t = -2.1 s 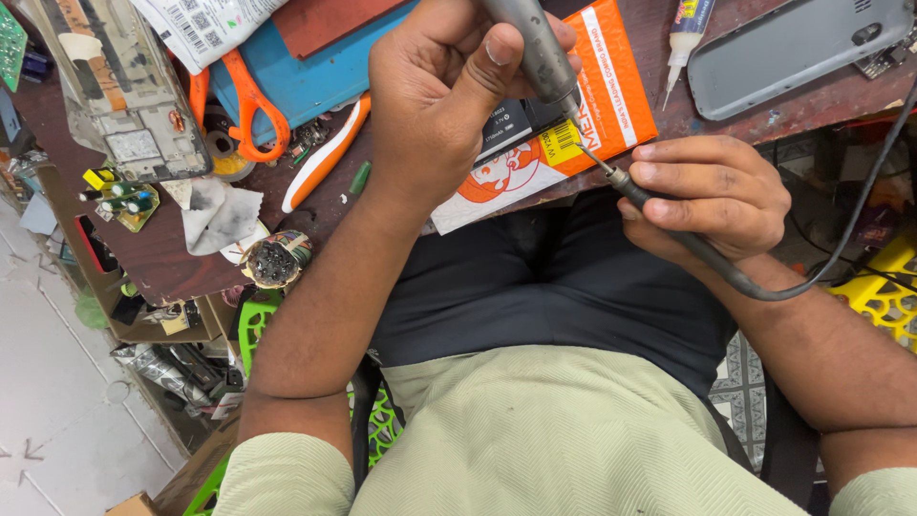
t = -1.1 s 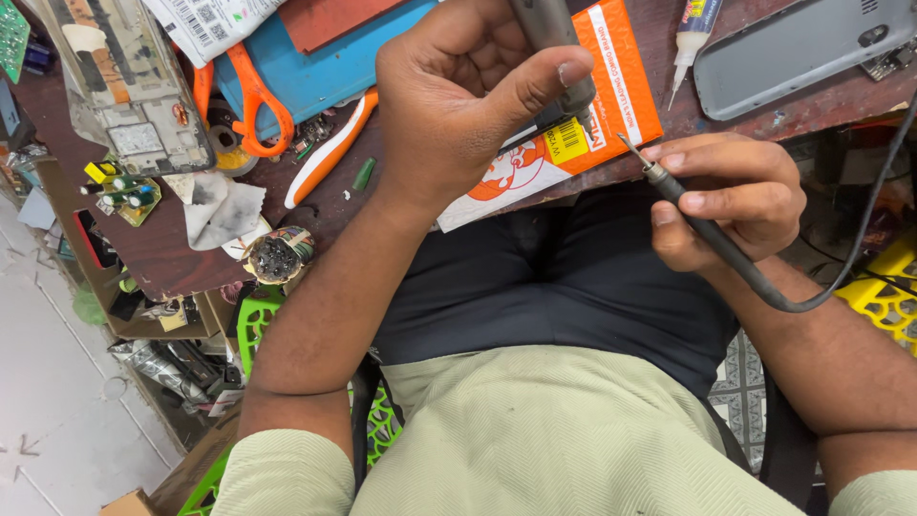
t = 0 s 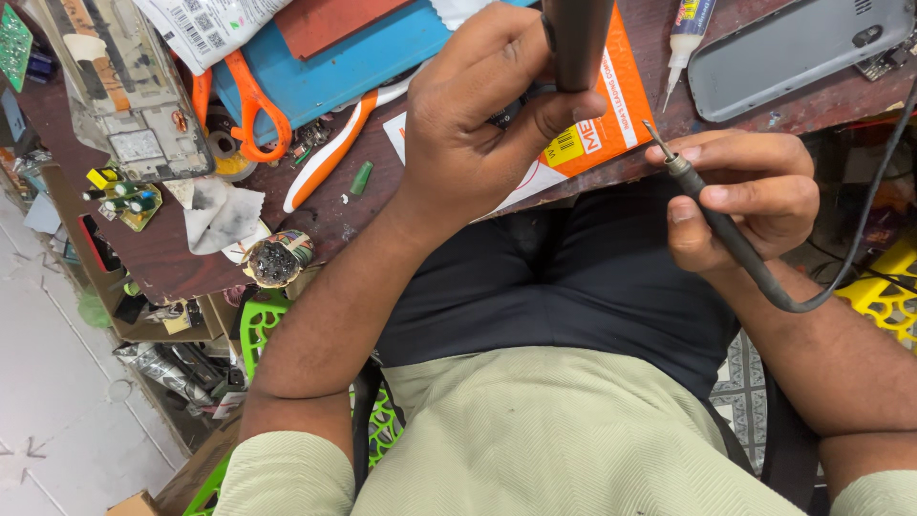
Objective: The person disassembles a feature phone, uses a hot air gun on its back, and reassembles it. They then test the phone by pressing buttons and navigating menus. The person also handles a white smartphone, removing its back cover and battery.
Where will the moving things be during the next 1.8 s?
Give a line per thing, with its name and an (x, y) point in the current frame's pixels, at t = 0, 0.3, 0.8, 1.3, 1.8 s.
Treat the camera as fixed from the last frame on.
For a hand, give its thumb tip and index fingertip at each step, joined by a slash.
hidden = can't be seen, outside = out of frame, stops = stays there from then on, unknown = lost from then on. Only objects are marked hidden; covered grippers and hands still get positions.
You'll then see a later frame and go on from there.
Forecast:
corded soldering iron: (719, 222) (719, 222) (699, 210) (750, 210) outside
grey cylindrical pen tool: (577, 36) (599, 40) (625, 40) (645, 33) (649, 33)
left hand: (603, 108)/(584, 47) (606, 116)/(594, 33) (618, 112)/(614, 25) (618, 119)/(607, 42) (620, 115)/(615, 42)
right hand: (673, 198)/(721, 183) (671, 196)/(718, 182) (650, 174)/(686, 171) (701, 157)/(736, 158) (759, 59)/(786, 45)

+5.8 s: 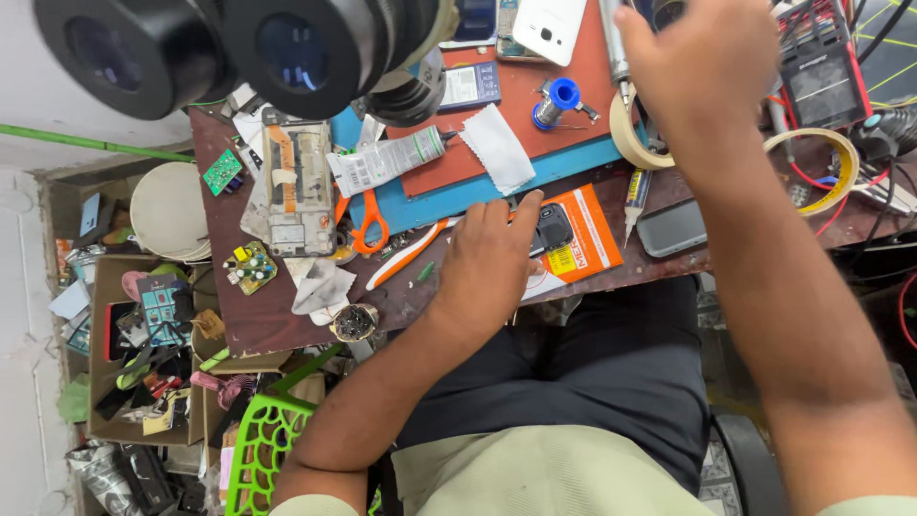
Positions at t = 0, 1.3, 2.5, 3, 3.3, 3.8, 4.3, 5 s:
black feature phone: (542, 232) (555, 252) (593, 290) (577, 243) (587, 241) (590, 240) (630, 236) (620, 255)
left hand: (538, 271)/(536, 191) (578, 292)/(565, 234) (599, 301)/(604, 263) (575, 247)/(587, 222) (584, 247)/(595, 224) (586, 250)/(597, 225) (613, 284)/(602, 224) (611, 276)/(588, 193)

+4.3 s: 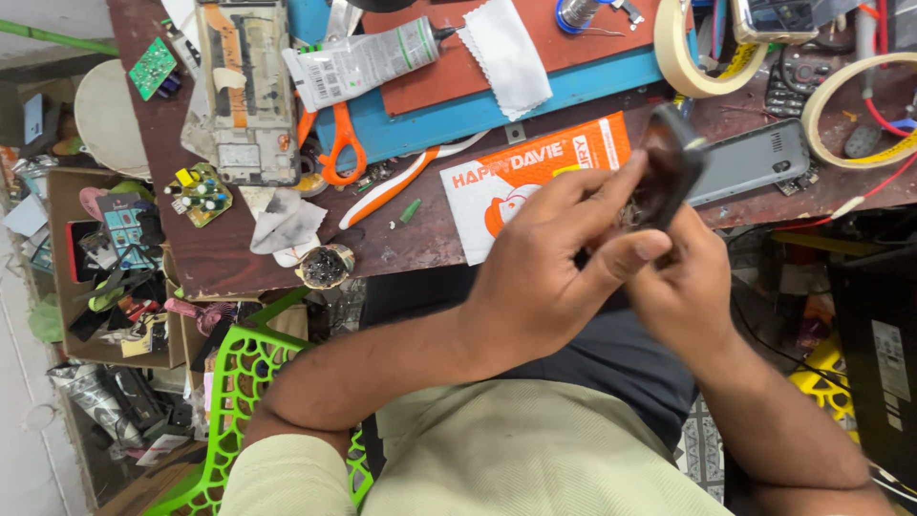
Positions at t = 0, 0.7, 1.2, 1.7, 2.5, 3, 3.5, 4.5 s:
black feature phone: (661, 179) (643, 201) (637, 205) (648, 205) (628, 204) (627, 205) (641, 208) (622, 203)
left hand: (638, 240)/(630, 161) (631, 228)/(618, 120) (624, 227)/(622, 125) (621, 203)/(633, 136) (602, 180)/(614, 111) (605, 183)/(617, 112) (620, 205)/(640, 137) (600, 184)/(611, 114)
right hand: (617, 236)/(638, 167) (664, 243)/(623, 188) (658, 248)/(612, 205) (620, 245)/(618, 204) (597, 269)/(604, 183) (639, 246)/(600, 193) (610, 241)/(605, 200) (641, 245)/(597, 189)

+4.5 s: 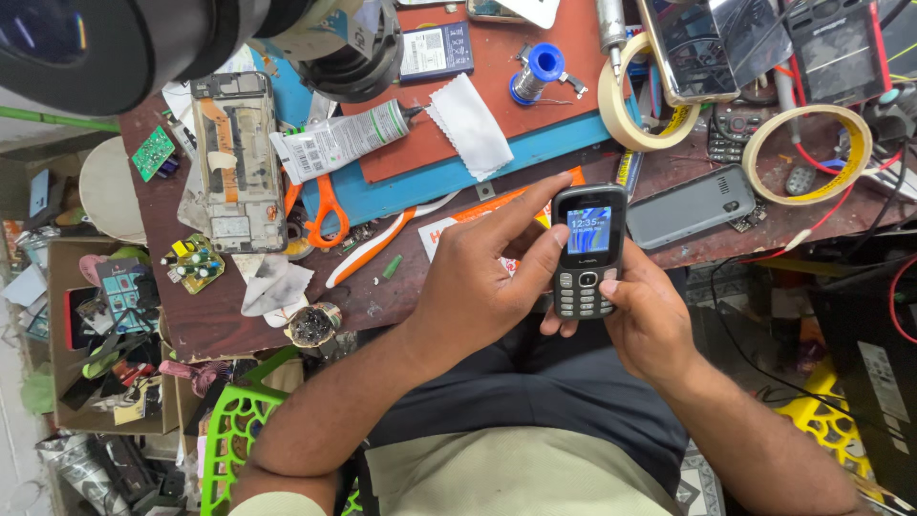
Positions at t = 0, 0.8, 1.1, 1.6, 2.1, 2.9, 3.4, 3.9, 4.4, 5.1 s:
black feature phone: (587, 251) (562, 263) (504, 266) (518, 241) (514, 238) (511, 240) (520, 248) (513, 245) (514, 250) (529, 232)
grey phone back cover: (691, 208) (691, 208) (691, 208) (691, 208) (691, 208) (703, 237) (525, 239) (505, 239) (506, 242) (526, 227)
left hand: (561, 238)/(565, 175) (392, 173)/(419, 140) (344, 245)/(299, 198) (532, 290)/(501, 203) (510, 275)/(486, 213) (533, 290)/(473, 207) (520, 280)/(489, 224) (519, 280)/(488, 222) (513, 280)/(486, 230) (506, 269)/(496, 216)
right hand: (612, 288)/(568, 237) (571, 283)/(550, 249) (512, 291)/(481, 249) (606, 235)/(648, 172) (537, 316)/(533, 317) (717, 275)/(726, 251) (583, 256)/(581, 239) (541, 256)/(530, 232) (533, 265)/(536, 245) (543, 251)/(545, 237)

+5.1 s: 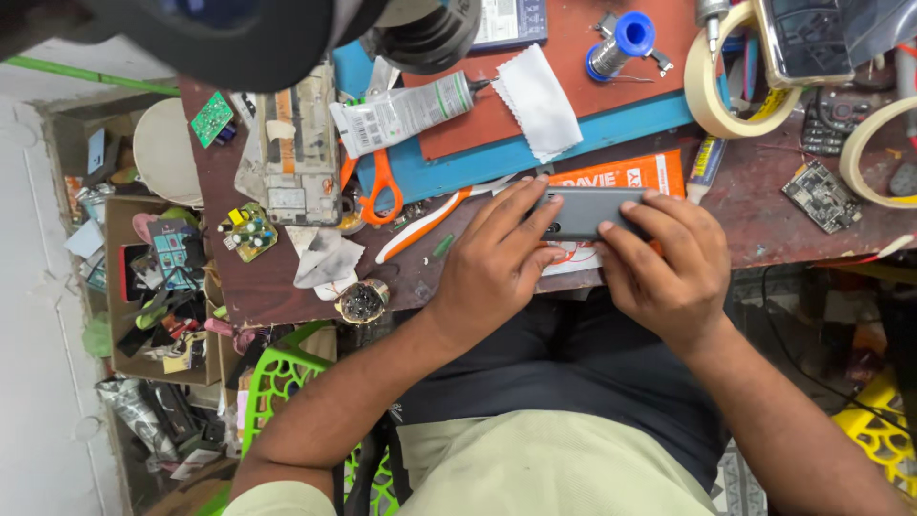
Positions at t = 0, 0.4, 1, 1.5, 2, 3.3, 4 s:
black feature phone: (590, 218) (591, 216) (590, 220) (586, 235) (593, 281) (613, 256) (608, 237)
grey phone back cover: (590, 214) (590, 214) (590, 220) (587, 233) hidden hidden hidden
left hand: (561, 256)/(557, 200) (569, 252)/(548, 196) (569, 255)/(546, 187) (558, 248)/(555, 218) (550, 279)/(579, 269) (560, 278)/(580, 214) (582, 307)/(569, 190)
right hand: (602, 239)/(607, 225) (620, 248)/(598, 227) (611, 241)/(614, 214) (626, 240)/(633, 219) (610, 284)/(581, 241) (595, 282)/(601, 234) (604, 270)/(605, 200)

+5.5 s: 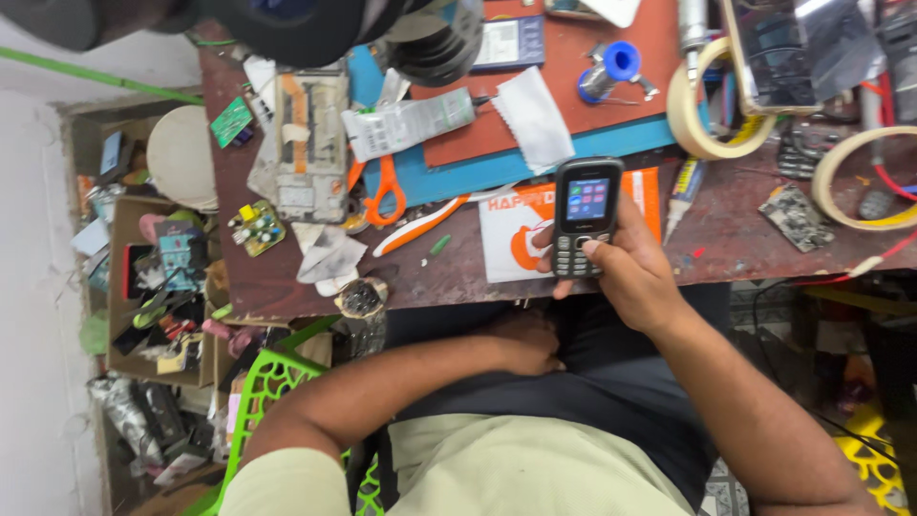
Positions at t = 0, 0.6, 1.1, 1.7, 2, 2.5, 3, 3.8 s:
left hand: (557, 373)/(552, 366) (549, 383)/(557, 362) (550, 377)/(556, 369) (575, 380)/(569, 372) (584, 366)/(570, 359) (581, 366)/(566, 358) (577, 364)/(583, 337) (651, 344)/(644, 270)
right hand: (588, 246)/(575, 188) (595, 242)/(586, 182) (592, 253)/(585, 198) (585, 251)/(583, 202) (588, 259)/(584, 210) (596, 256)/(577, 196) (595, 257)/(574, 193) (580, 259)/(582, 206)

